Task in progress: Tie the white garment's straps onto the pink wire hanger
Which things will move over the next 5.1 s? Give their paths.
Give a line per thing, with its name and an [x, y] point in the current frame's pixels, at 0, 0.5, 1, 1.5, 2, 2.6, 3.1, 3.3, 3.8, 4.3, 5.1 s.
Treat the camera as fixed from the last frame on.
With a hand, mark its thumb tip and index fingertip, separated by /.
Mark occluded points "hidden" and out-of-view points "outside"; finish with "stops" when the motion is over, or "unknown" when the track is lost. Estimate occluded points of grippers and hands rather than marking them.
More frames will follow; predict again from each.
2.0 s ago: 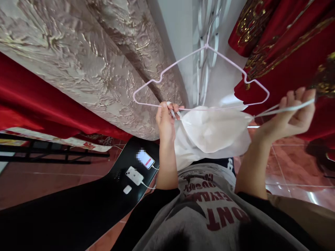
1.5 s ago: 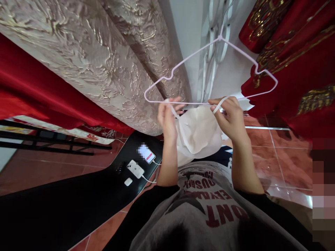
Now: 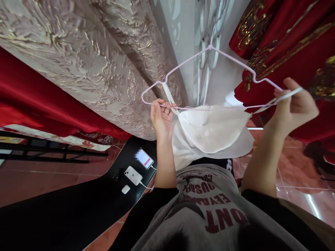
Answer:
pink wire hanger: [211, 79] [210, 79] [210, 80] [211, 80] [198, 79] [201, 78] [193, 79] [194, 79] [198, 79] [199, 79] [209, 80]
white garment with straps: [210, 134] [201, 135] [198, 135] [188, 131] [199, 135] [201, 131] [199, 134] [198, 135] [199, 132] [205, 131] [189, 135]
left hand: [156, 99]/[161, 103] [156, 100]/[163, 105] [177, 111]/[179, 115] [131, 100]/[126, 92] [166, 101]/[173, 107] [165, 101]/[171, 109] [163, 103]/[170, 110] [163, 103]/[170, 110] [165, 104]/[172, 110] [164, 103]/[171, 111] [142, 108]/[137, 104]
right hand: [281, 89]/[282, 83] [218, 102]/[214, 100] [206, 112]/[203, 111] [208, 116]/[204, 114] [231, 107]/[236, 95] [269, 89]/[283, 75] [228, 102]/[230, 99] [230, 102]/[230, 104] [245, 78]/[258, 57] [284, 81]/[287, 69] [217, 111]/[213, 111]

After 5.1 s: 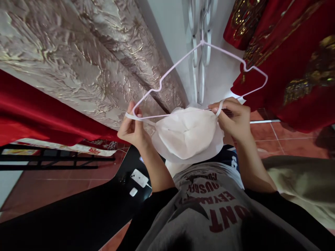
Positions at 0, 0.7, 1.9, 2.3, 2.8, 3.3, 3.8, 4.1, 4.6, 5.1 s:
pink wire hanger: [202, 78] [202, 78] [196, 78] [199, 79] [203, 78] [198, 79] [190, 79] [194, 77] [208, 76] [211, 76]
white garment with straps: [187, 136] [186, 138] [204, 131] [198, 134] [198, 137] [186, 134] [196, 134] [198, 129] [202, 133] [187, 136]
left hand: [138, 113]/[131, 109] [139, 113]/[133, 97] [147, 102]/[158, 109] [155, 102]/[163, 108] [157, 114]/[163, 121] [132, 107]/[138, 101] [156, 104]/[165, 110] [162, 106]/[170, 112] [169, 106]/[176, 111] [147, 114]/[140, 107]
right hand: [213, 109]/[209, 109] [212, 108]/[209, 111] [242, 86]/[238, 86] [235, 93]/[232, 85] [207, 110]/[204, 110] [201, 117]/[196, 110] [225, 99]/[225, 97] [253, 72]/[258, 52] [231, 105]/[223, 101] [221, 104]/[209, 99]

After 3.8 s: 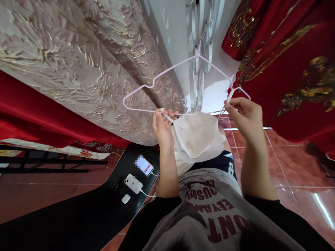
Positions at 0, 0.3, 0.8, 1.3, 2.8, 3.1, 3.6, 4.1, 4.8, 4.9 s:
pink wire hanger: [192, 86] [196, 85] [209, 84] [212, 85] [207, 83] [207, 84] [203, 85] [195, 84] [201, 84] [201, 86]
white garment with straps: [196, 139] [198, 135] [202, 139] [187, 142] [198, 137] [199, 138] [190, 141] [199, 136] [206, 133] [206, 138]
left hand: [157, 108]/[166, 115] [163, 110]/[171, 117] [170, 111]/[177, 116] [148, 117]/[140, 111] [163, 110]/[167, 116] [168, 113]/[170, 115] [114, 107]/[122, 97] [166, 106]/[172, 112] stops
right hand: [225, 107]/[225, 105] [252, 83]/[257, 66] [231, 113]/[223, 109] [221, 112]/[210, 106] [219, 110]/[215, 98] [201, 118]/[198, 113] [202, 119]/[196, 115] [226, 109]/[232, 95] [295, 88]/[303, 80] [273, 104]/[271, 102]

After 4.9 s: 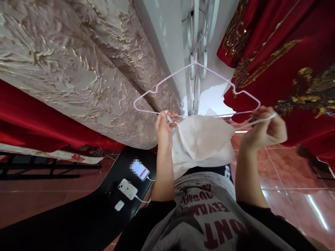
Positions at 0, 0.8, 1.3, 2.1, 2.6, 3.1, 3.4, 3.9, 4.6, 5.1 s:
pink wire hanger: [196, 91] [204, 88] [205, 88] [200, 87] [199, 88] [190, 88] [185, 90] [194, 90] [204, 90] [203, 87]
white garment with straps: [202, 142] [184, 144] [191, 141] [192, 141] [190, 143] [190, 142] [193, 141] [201, 140] [198, 144] [185, 143]
left hand: [164, 110]/[170, 116] [159, 106]/[155, 99] [152, 108]/[161, 112] [153, 112]/[161, 115] [151, 113]/[159, 112] [166, 112]/[171, 113] [160, 109]/[168, 115] [166, 110]/[172, 117] [174, 112]/[181, 117] [143, 115]/[137, 109]
right hand: [265, 109]/[263, 107] [203, 114]/[200, 112] [201, 115]/[198, 112] [230, 102]/[229, 95] [198, 123]/[194, 113] [196, 127]/[192, 113] [219, 110]/[220, 104] [271, 96]/[280, 90] [218, 121]/[215, 113] [214, 111]/[207, 113]

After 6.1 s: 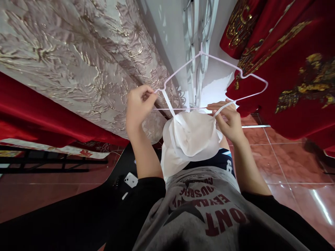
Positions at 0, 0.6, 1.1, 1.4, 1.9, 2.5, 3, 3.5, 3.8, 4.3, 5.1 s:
pink wire hanger: [205, 82] [198, 83] [199, 82] [200, 81] [199, 83] [193, 82] [196, 83] [199, 83] [200, 83] [206, 81] [201, 82]
white garment with straps: [192, 139] [197, 136] [193, 136] [192, 135] [186, 134] [195, 134] [202, 132] [202, 135] [194, 138] [185, 137] [195, 137]
left hand: [157, 97]/[156, 98] [152, 104]/[157, 110] [159, 105]/[164, 111] [163, 110]/[169, 112] [124, 107]/[122, 94] [163, 105]/[169, 112] [163, 104]/[169, 113] [163, 104]/[169, 112] [172, 108]/[176, 112] [151, 104]/[147, 98] [149, 104]/[160, 113]
right hand: [213, 111]/[205, 112] [261, 93]/[261, 92] [257, 83]/[255, 82] [199, 109]/[195, 105] [198, 115]/[193, 108] [225, 104]/[226, 96] [275, 91]/[283, 77] [274, 115]/[282, 95] [200, 120]/[195, 113] [209, 112]/[203, 115] [243, 102]/[238, 101]

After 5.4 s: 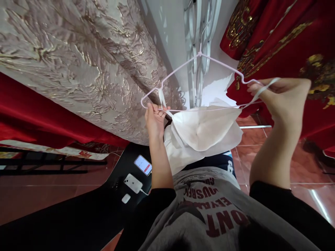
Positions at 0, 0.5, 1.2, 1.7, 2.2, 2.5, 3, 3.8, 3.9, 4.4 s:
pink wire hanger: [201, 84] [207, 83] [206, 81] [201, 82] [194, 84] [197, 84] [201, 81] [207, 82] [207, 83] [202, 83]
white garment with straps: [202, 134] [196, 137] [193, 138] [193, 135] [194, 136] [201, 132] [197, 136] [194, 137] [196, 137] [199, 134]
left hand: [145, 98]/[155, 111] [150, 100]/[159, 113] [150, 112]/[157, 106] [162, 109]/[170, 112] [154, 109]/[163, 113] [154, 108]/[163, 115] [164, 112]/[167, 110] [154, 97]/[158, 103] [156, 104]/[164, 109] [150, 102]/[160, 113]
right hand: [250, 87]/[253, 84] [264, 69]/[257, 64] [200, 113]/[198, 108] [205, 119]/[203, 108] [219, 111]/[213, 110] [271, 82]/[283, 67] [208, 108]/[204, 106] [213, 113]/[209, 110] [213, 114]/[208, 109] [250, 80]/[251, 81]

